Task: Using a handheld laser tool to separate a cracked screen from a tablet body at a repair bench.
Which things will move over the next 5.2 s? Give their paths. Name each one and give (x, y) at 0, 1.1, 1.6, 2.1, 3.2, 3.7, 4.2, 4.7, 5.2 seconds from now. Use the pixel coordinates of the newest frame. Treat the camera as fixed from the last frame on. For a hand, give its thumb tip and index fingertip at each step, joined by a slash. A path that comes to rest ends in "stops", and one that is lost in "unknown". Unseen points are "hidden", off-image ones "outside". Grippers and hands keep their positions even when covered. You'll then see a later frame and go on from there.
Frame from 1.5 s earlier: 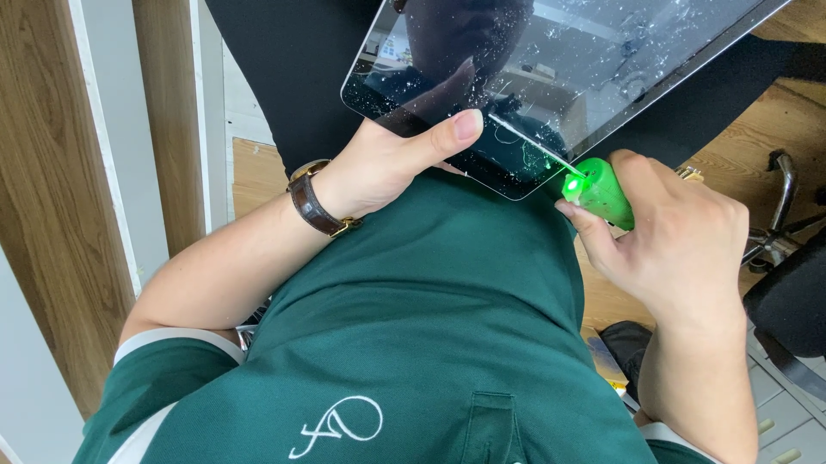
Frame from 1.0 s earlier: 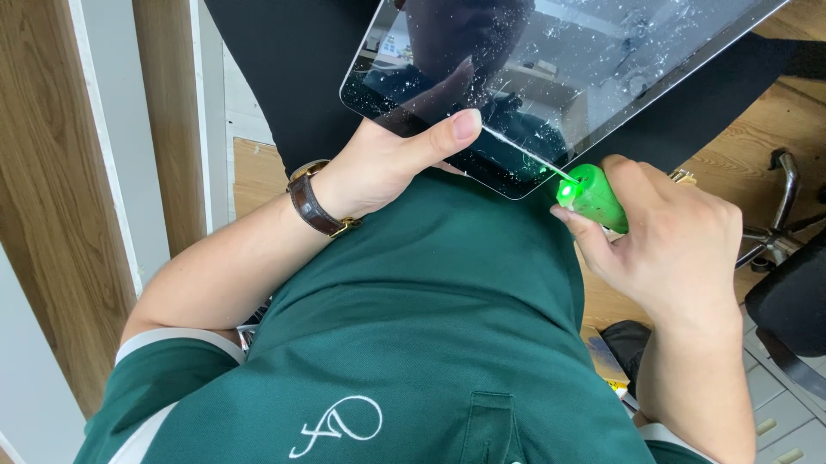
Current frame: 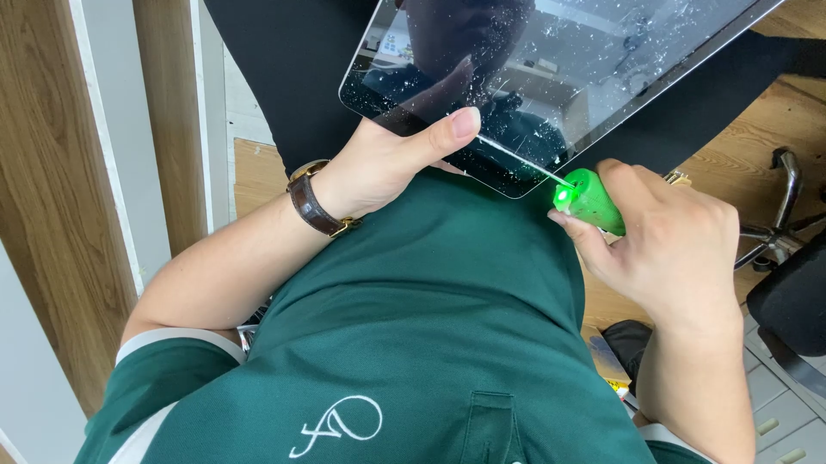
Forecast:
green handheld tool with metal rod: (594, 202) (600, 204) (611, 201) (610, 205) (620, 226) (595, 193) (588, 196) (586, 196) (581, 198)
left hand: (469, 122)/(477, 63) (470, 120)/(476, 55) (470, 121)/(477, 56) (469, 122)/(477, 60) (469, 119)/(480, 66) (428, 87)/(461, 87) (432, 90)/(456, 61) (436, 90)/(446, 34) (438, 92)/(450, 106)
right hand: (555, 206)/(611, 200) (564, 206)/(621, 204) (572, 205)/(627, 187) (570, 208)/(623, 197) (592, 230)/(627, 206) (552, 198)/(613, 188) (549, 197)/(612, 201) (549, 197)/(609, 200) (544, 200)/(604, 201)

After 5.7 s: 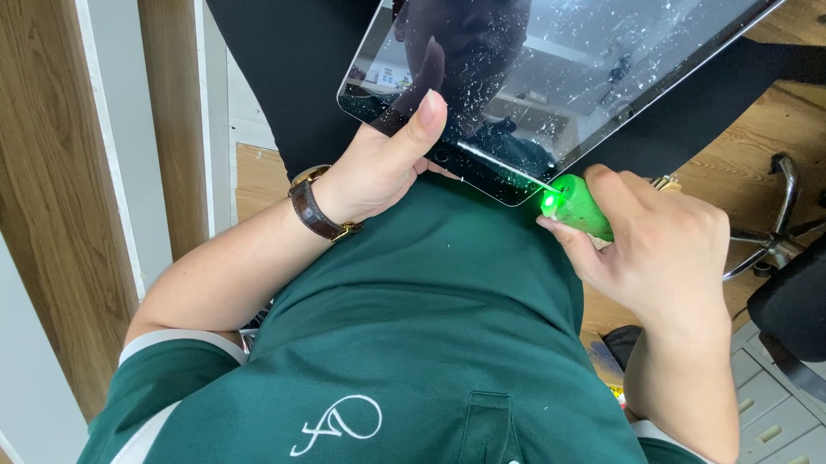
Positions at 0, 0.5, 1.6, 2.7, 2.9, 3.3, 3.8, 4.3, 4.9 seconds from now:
black-screen tablet: (545, 61) (559, 46) (648, 12) (648, 12) (648, 12) (648, 12) (648, 12) (648, 12) outside
green handheld tool with metal rod: (580, 208) (639, 223) (733, 247) (694, 318) (693, 289) (663, 252) (654, 325) outside (801, 150)
left hand: (438, 101)/(452, 54) (423, 127)/(443, 134) (474, 331)/(420, 333) (555, 133)/(541, 147) (686, 207)/(700, 202) (779, 188)/(749, 216) (704, 63)/(715, 82) (467, 77)/(543, 82) (310, 37)/(466, 10)
right hand: (547, 210)/(601, 199) (592, 237)/(632, 198) (698, 238)/(702, 226) (674, 366)/(673, 329) (691, 277)/(674, 275) (681, 218)/(668, 221) (647, 291)/(643, 295) outside (758, 149)/(809, 132)

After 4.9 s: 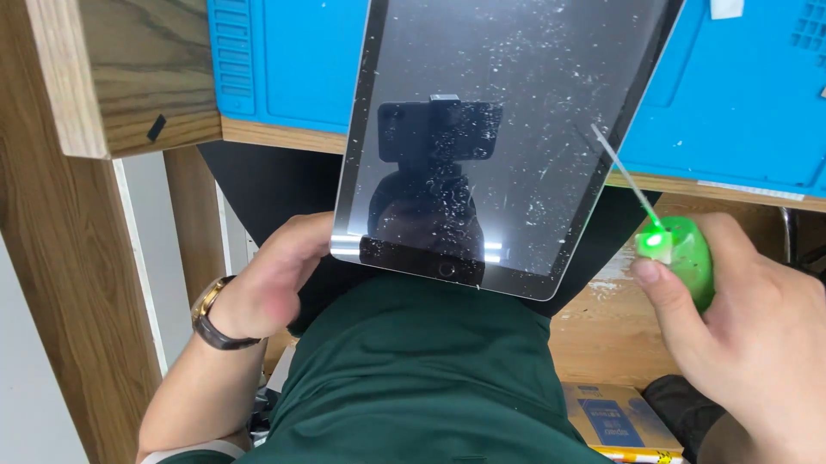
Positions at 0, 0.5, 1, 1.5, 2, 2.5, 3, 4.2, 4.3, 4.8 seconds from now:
black-screen tablet: (497, 122) (513, 82) (512, 70) (517, 79) (500, 102) (476, 140) (469, 156) (464, 166) stops
green handheld tool with metal rod: (679, 258) (671, 248) (668, 255) (677, 227) (687, 213) (671, 233) (689, 249) (660, 253) (658, 255) (652, 257)
left hand: (276, 314)/(387, 227) (336, 164)/(400, 172) (336, 161)/(395, 186) (335, 159)/(348, 213) (329, 152)/(358, 202) (315, 154)/(370, 201) (293, 160)/(394, 176) (295, 165)/(395, 162) stops
right hand: (644, 261)/(686, 239) (631, 241)/(683, 237) (629, 258)/(682, 237) (634, 225)/(686, 200) (639, 215)/(694, 207) (624, 237)/(667, 221) (640, 251)/(675, 236) (617, 250)/(652, 243) (617, 253)/(654, 246) (607, 257)/(643, 246)

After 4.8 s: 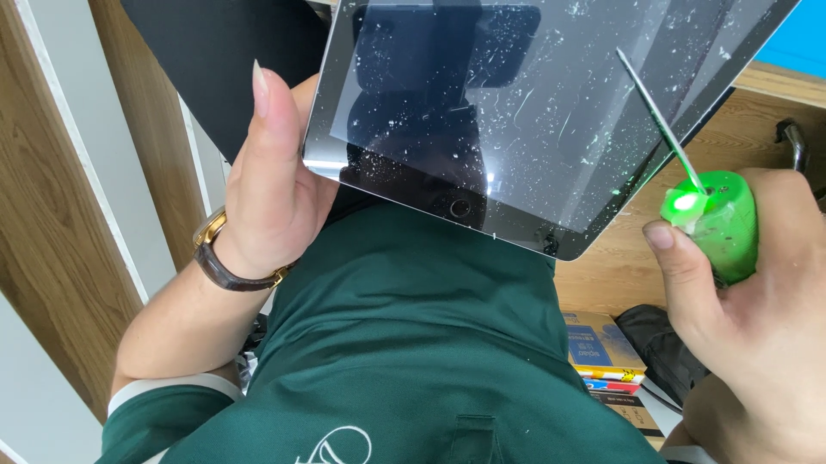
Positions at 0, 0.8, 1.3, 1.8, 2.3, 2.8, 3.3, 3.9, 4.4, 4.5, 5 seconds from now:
black-screen tablet: (523, 94) (523, 95) (524, 95) (524, 94) (522, 96) (525, 91) (522, 47) (504, 49) (492, 85) (494, 97) (544, 152)
green handheld tool with metal rod: (716, 224) (717, 229) (705, 233) (695, 243) (686, 256) (700, 219) (705, 207) (698, 214) (657, 254) (650, 267) (573, 283)
left hand: (264, 86)/(410, 91) (248, 54)/(416, 61) (247, 51)/(401, 63) (252, 54)/(409, 62) (252, 57)/(403, 54) (265, 41)/(432, 50) (309, 53)/(303, 126) (307, 51)/(309, 123) outside/(330, 26) (310, 17)/(302, 92) (380, 199)/(394, 227)
right hand: (660, 222)/(705, 209) (661, 226)/(702, 213) (649, 231)/(693, 217) (640, 244)/(695, 226) (635, 257)/(691, 232) (634, 224)/(677, 190) (655, 218)/(703, 171) (646, 229)/(695, 179) (615, 263)/(664, 216) (611, 274)/(665, 229) (549, 288)/(581, 266)

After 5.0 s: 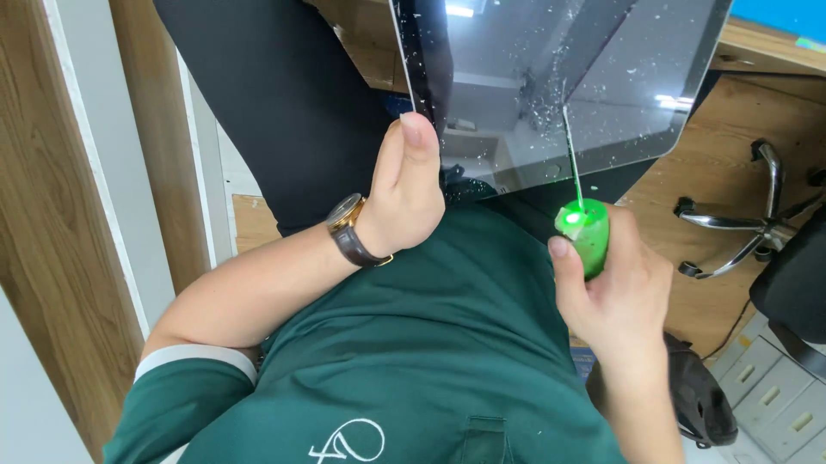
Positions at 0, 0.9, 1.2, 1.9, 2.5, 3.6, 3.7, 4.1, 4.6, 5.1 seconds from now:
black-screen tablet: (561, 75) (566, 72) (569, 72) (571, 67) (574, 47) stops
green handheld tool with metal rod: (585, 235) (559, 223) (562, 221) (563, 212) (555, 213) (545, 210) (544, 210) (541, 212) (556, 214) (552, 217)
left hand: (415, 122)/(420, 169) (422, 116)/(480, 109) (424, 104)/(484, 82) (423, 100)/(465, 58) (419, 101)/(495, 109) (421, 110)/(482, 108) (421, 111)/(478, 102) (423, 111)/(467, 80) (424, 105)/(461, 67) (427, 107)/(438, 69)
right hand: (562, 239)/(590, 221) (536, 223)/(551, 214) (538, 220)/(554, 213) (537, 212)/(559, 212) (534, 211)/(549, 203) (524, 209)/(538, 204) (521, 210)/(537, 203) (519, 211)/(535, 205) (536, 210)/(550, 208) (525, 217)/(547, 208)

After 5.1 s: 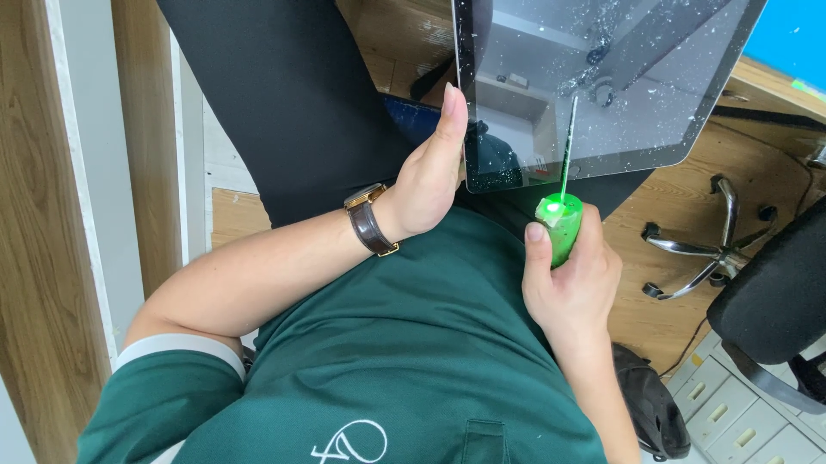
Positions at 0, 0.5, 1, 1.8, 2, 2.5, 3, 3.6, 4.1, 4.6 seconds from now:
green handheld tool with metal rod: (560, 227) (559, 233) (557, 234) (560, 239) (556, 239) (551, 238) (560, 223) (569, 238) (561, 239) (569, 241)
left hand: (453, 115)/(459, 81) (453, 110)/(460, 78) (453, 110)/(459, 79) (451, 106)/(462, 76) (450, 104)/(463, 76) (453, 112)/(459, 79) (453, 111)/(459, 79) (448, 98)/(468, 72) stops
right hand: (538, 226)/(554, 219) (537, 230)/(553, 225) (535, 233)/(551, 228) (538, 236)/(555, 233) (535, 236)/(551, 232) (530, 235)/(547, 231) (536, 220)/(555, 216) (549, 234)/(564, 232) (540, 237)/(555, 230) (549, 237)/(563, 235)

